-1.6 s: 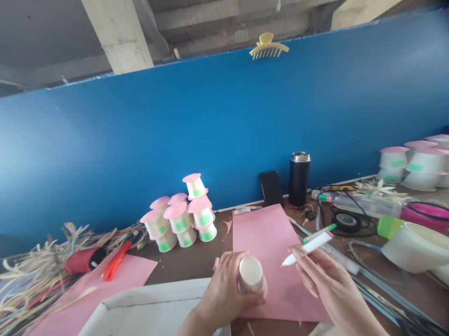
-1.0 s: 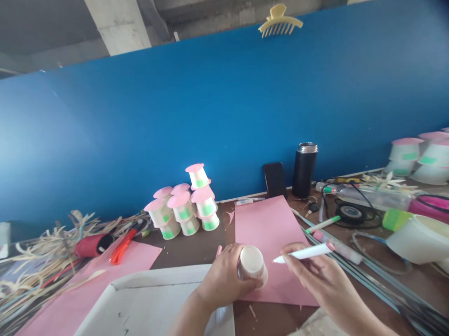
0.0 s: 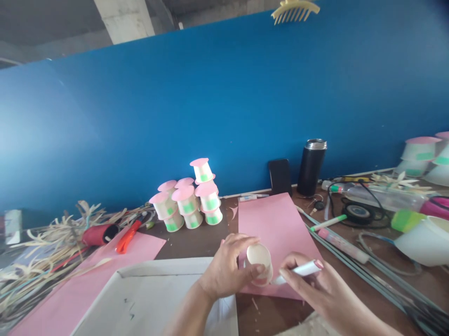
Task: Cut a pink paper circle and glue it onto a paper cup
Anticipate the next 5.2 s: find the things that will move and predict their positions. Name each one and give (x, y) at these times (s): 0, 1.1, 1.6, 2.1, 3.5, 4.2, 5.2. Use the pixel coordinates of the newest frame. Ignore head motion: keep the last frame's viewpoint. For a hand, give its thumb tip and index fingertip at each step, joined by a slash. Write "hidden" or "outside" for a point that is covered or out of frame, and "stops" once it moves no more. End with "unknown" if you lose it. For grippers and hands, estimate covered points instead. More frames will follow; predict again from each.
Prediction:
white paper cup with red print: (260, 263) (254, 249) (235, 227) (236, 228) (229, 225) stops
white pen with pink end: (300, 272) (298, 273) (273, 284) (284, 266) stops
pink paper sheet: (275, 241) (275, 241) (280, 247) (287, 231) stops
left hand: (267, 272)/(262, 241) (255, 251)/(247, 229) (224, 222)/(222, 217) (226, 223)/(224, 217) (250, 260)/(253, 266) (249, 261)/(253, 266) (227, 239)/(230, 249)
right hand: (282, 268)/(287, 286) (284, 265)/(288, 283) (272, 301)/(255, 270) (278, 279)/(270, 262) (286, 277)/(276, 270) stops

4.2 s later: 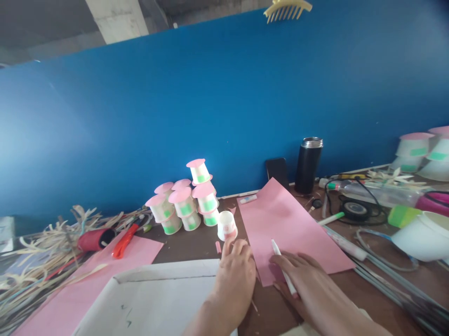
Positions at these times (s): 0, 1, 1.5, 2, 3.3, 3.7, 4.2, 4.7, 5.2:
white paper cup with red print: (227, 226) (227, 226) (227, 226) (226, 224) (247, 258) (249, 263) (251, 266) stops
white pen with pink end: (284, 269) (284, 269) (279, 277) (269, 284) (299, 260) stops
pink paper sheet: (286, 231) (286, 232) (284, 240) (273, 243) stops
left hand: (248, 263)/(252, 267) (225, 241)/(228, 250) (229, 234)/(214, 213) (231, 231)/(217, 212) (251, 266)/(240, 239) (256, 274)/(244, 244) (256, 279)/(247, 248) (233, 255)/(231, 234) (254, 274)/(247, 241)
right hand: (287, 275)/(275, 271) (285, 276)/(274, 269) (280, 284)/(268, 279) (266, 297)/(251, 277) (289, 262)/(279, 245) (288, 261)/(278, 247) (287, 262)/(278, 249) stops

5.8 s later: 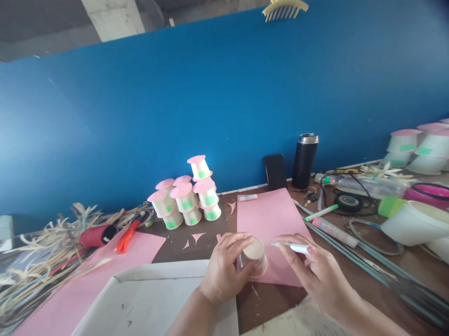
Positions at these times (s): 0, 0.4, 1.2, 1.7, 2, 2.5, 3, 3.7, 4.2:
white pen with pink end: (293, 247) (292, 270) (277, 281) (273, 292) (268, 296) (268, 296) (268, 294) (270, 292) (278, 286)
right hand: (284, 249)/(276, 244) (281, 274)/(277, 277) (270, 286)/(262, 284) (265, 295)/(252, 288) (261, 295)/(246, 287) (262, 292)/(245, 283) (265, 291)/(245, 280) (261, 291)/(253, 291) (269, 285)/(262, 290)

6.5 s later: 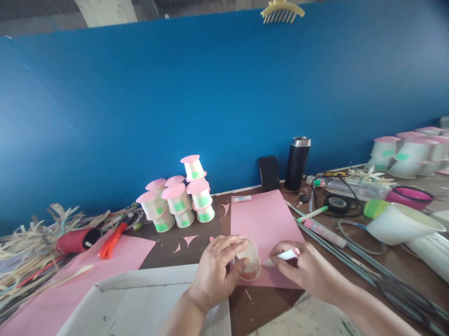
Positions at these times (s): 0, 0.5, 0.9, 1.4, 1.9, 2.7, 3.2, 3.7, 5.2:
white pen with pink end: (282, 257) (281, 253) (280, 249) (278, 244) (275, 240) (270, 238) (269, 238) (269, 236) (255, 229)
right hand: (276, 257)/(274, 265) (275, 253)/(274, 262) (274, 250)/(273, 259) (270, 246)/(269, 254) (266, 242)/(264, 250) (259, 240)/(257, 245) (258, 239)/(256, 245) (257, 237)/(257, 246) (244, 236)/(251, 245)

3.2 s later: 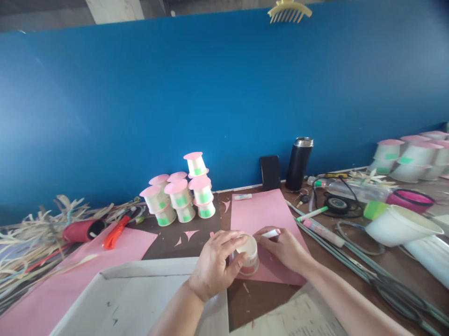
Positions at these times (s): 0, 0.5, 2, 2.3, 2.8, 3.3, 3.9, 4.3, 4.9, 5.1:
white paper cup with red print: (248, 254) (248, 254) (248, 254) (248, 254) (248, 254) (222, 226) (218, 230) stops
white pen with pink end: (269, 234) (268, 232) (255, 225) (254, 226) (264, 220) (273, 215) (256, 239) (253, 243) stops
left hand: (245, 254)/(251, 238) (245, 255)/(250, 238) (246, 256)/(251, 238) (246, 256)/(250, 239) (251, 263)/(250, 238) (224, 233)/(210, 214) (220, 233)/(213, 214) stops
right hand: (257, 235)/(256, 241) (257, 233)/(256, 242) (244, 232)/(250, 240) (244, 232)/(249, 240) (258, 217)/(258, 223) (267, 211)/(265, 216) (247, 238)/(244, 243) (244, 243)/(242, 246) stops

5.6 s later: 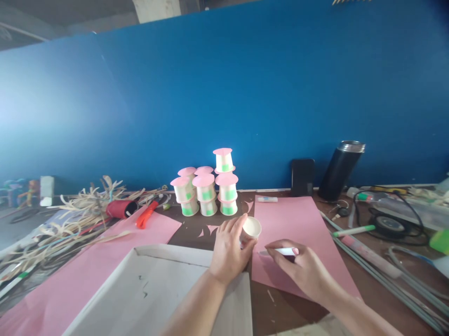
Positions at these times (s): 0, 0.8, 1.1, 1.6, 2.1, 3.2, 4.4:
white paper cup with red print: (250, 231) (251, 231) (251, 232) (251, 231) hidden (251, 231) (241, 221)
white pen with pink end: (281, 251) (279, 254) (278, 255) (279, 257) (279, 260) (280, 263) (335, 271)
right hand: (270, 250)/(266, 251) (268, 254)/(264, 254) (267, 255)/(263, 255) (267, 257)/(263, 258) (268, 259)/(264, 261) (269, 260)/(269, 269) (313, 262)/(306, 261)

